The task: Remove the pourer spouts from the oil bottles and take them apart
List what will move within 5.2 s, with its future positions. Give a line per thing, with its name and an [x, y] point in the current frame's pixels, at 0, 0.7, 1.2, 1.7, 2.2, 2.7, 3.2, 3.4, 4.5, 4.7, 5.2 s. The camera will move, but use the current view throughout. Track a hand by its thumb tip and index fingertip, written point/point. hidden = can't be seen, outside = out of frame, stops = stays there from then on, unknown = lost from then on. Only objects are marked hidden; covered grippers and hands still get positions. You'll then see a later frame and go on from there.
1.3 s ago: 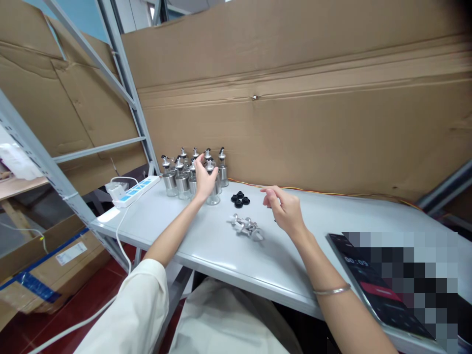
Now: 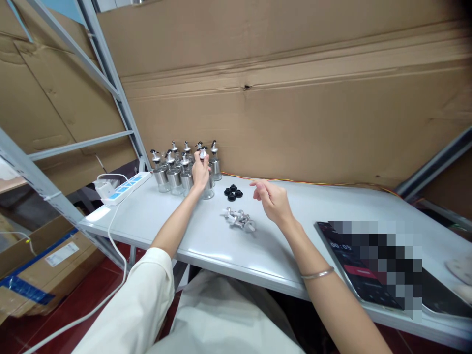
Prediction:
silver pourer spout: [203, 153] [249, 189] [255, 188] [238, 183] [245, 192] [250, 195] [241, 186] [243, 186] [245, 190] [245, 191] [248, 195]
left hand: [207, 155]/[205, 154] [258, 194]/[252, 191] [259, 193]/[252, 189] [242, 186]/[237, 184] [248, 198]/[247, 193] [255, 201]/[249, 194] [245, 191]/[241, 185] [246, 192]/[241, 186] [250, 195]/[245, 189] [250, 196]/[246, 190] [252, 201]/[250, 194]
right hand: [259, 183]/[249, 189] [252, 186]/[252, 188] [275, 175]/[267, 190] [272, 201]/[270, 201] [265, 196]/[260, 198] [254, 189]/[263, 201] [269, 187]/[272, 195] [275, 200]/[274, 203] [266, 202]/[264, 211] [269, 204]/[266, 212] [269, 202]/[268, 210]

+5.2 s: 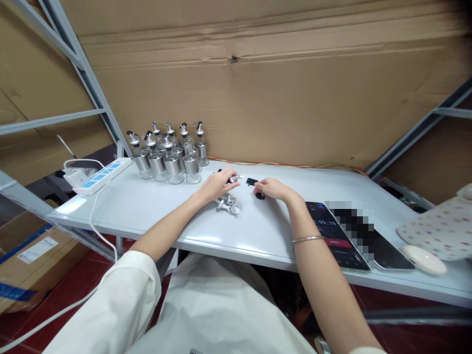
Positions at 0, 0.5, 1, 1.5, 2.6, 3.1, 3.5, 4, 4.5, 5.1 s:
silver pourer spout: [235, 178] [237, 181] [243, 177] [239, 173] [236, 173] [246, 187] [248, 186] [241, 174] [240, 171] [250, 162]
black rubber stopper: hidden [230, 181] [239, 176] [235, 173] [232, 174] [241, 185] [244, 184] [237, 174] [235, 171] [224, 179]
left hand: [239, 184]/[237, 178] [239, 188]/[238, 177] [237, 179]/[240, 175] [232, 168]/[229, 177] [232, 164]/[228, 176] [240, 186]/[236, 187] [241, 187]/[239, 184] [237, 167]/[231, 178] [232, 163]/[227, 179] [225, 182]/[228, 177]
right hand: [254, 184]/[254, 193] [238, 181]/[240, 180] [243, 178]/[245, 185] [238, 174]/[240, 177] [237, 175]/[233, 176] [245, 183]/[249, 195] [249, 188]/[254, 199] [241, 178]/[243, 183] [241, 173]/[239, 176] [254, 166]/[250, 165]

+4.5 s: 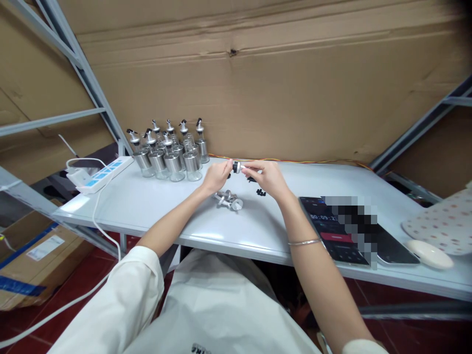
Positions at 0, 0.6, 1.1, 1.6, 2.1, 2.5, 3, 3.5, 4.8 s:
silver pourer spout: [240, 167] [251, 158] [240, 182] [235, 192] [231, 195] hidden hidden hidden hidden
black rubber stopper: [235, 167] [225, 176] [227, 179] [226, 178] [226, 178] [226, 178] [226, 178] [226, 178] hidden
glass oil bottle with steel sleeve: [173, 164] [173, 164] [173, 164] [173, 164] [173, 164] [173, 164] [176, 165] [174, 175] [246, 229]
silver pourer spout: [167, 141] [167, 141] [167, 141] [167, 141] [167, 141] [167, 141] [168, 141] [165, 147] [253, 196]
left hand: [233, 160]/[228, 175] [226, 179]/[228, 174] [225, 179]/[230, 176] [223, 199]/[230, 181] [216, 209]/[230, 187] [177, 147]/[171, 146] [175, 141]/[171, 140] [171, 146]/[170, 145] [266, 204]/[265, 191]
right hand: [241, 169]/[239, 173] [255, 161]/[251, 161] [242, 184]/[245, 186] [241, 191]/[238, 192] [236, 202]/[244, 193] [239, 217]/[245, 198] [238, 175]/[246, 177] [250, 158]/[252, 165] [259, 189]/[249, 182]

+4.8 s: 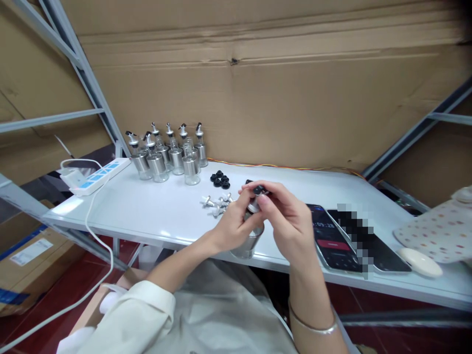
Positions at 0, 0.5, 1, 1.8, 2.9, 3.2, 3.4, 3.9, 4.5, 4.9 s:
glass oil bottle with steel sleeve: [246, 236] [245, 236] [247, 234] [169, 169] [173, 169] stops
silver pourer spout: [254, 204] [254, 201] [271, 188] [285, 187] [240, 173] [241, 175] [239, 182] [238, 184] stops
small black spout cap: [259, 190] [260, 183] [281, 168] [295, 171] hidden hidden hidden hidden hidden hidden
left hand: [266, 211]/[265, 198] [266, 211]/[268, 190] [270, 214]/[267, 181] [162, 131]/[161, 141] [244, 170]/[234, 157] [249, 178]/[244, 177] [251, 183]/[243, 190] [245, 169]/[241, 191] [246, 174]/[245, 193] [245, 175]/[246, 193]
right hand: [260, 197]/[250, 189] [262, 188]/[253, 185] [288, 171]/[273, 175] [297, 172]/[288, 180] [242, 165]/[242, 164] [243, 166]/[243, 166] [242, 170]/[242, 174] [242, 172]/[242, 181] [249, 172]/[241, 185] [250, 170]/[241, 186]

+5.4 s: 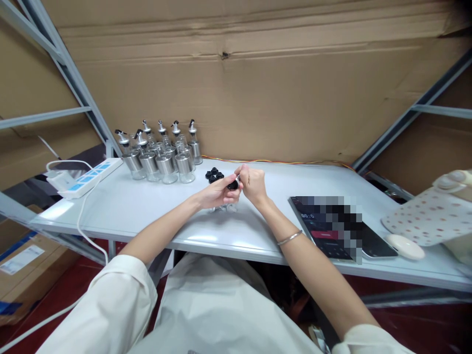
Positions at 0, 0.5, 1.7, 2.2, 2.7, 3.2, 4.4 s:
silver pourer spout: [235, 182] [235, 182] [233, 179] [218, 168] [219, 167] [214, 162] [235, 186]
thin black plastic tube: hidden hidden [254, 166] [249, 182] [249, 182] [249, 180] hidden
left hand: [240, 172]/[242, 190] [239, 175]/[239, 190] [240, 180]/[236, 187] [224, 161]/[224, 171] [226, 161]/[223, 171] [223, 159]/[215, 165] [240, 189]/[236, 189]
right hand: [244, 165]/[235, 182] [242, 164]/[234, 181] [261, 150]/[254, 165] [256, 185]/[250, 183] [255, 187]/[248, 186] [256, 182]/[248, 179] [241, 176]/[246, 186]

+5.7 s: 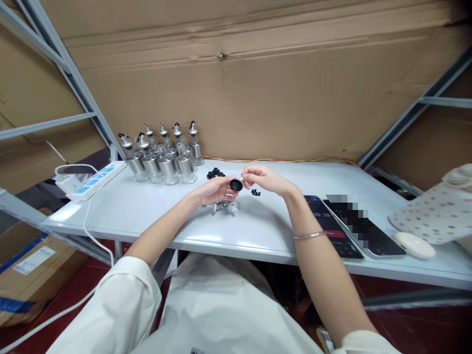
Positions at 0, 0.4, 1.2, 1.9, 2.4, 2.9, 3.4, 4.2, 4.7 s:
silver pourer spout: [236, 184] [238, 188] [236, 185] [231, 178] [231, 178] [232, 178] [233, 179] [234, 182] [233, 172]
small black spout cap: hidden hidden [244, 177] [255, 180] [258, 190] [257, 191] [254, 191] stops
left hand: [237, 177]/[238, 185] [241, 183]/[239, 188] [238, 184]/[230, 185] [234, 174]/[226, 177] [235, 173]/[226, 177] [236, 174]/[227, 177] [236, 175]/[228, 178] [238, 179]/[234, 181] [237, 182]/[227, 170]
right hand: [243, 179]/[245, 184] [242, 179]/[248, 185] [242, 173]/[254, 181] [257, 184]/[255, 187] [260, 188]/[256, 193] [263, 191]/[255, 191] [257, 192]/[250, 192] [236, 173]/[239, 178] [240, 166]/[242, 171]

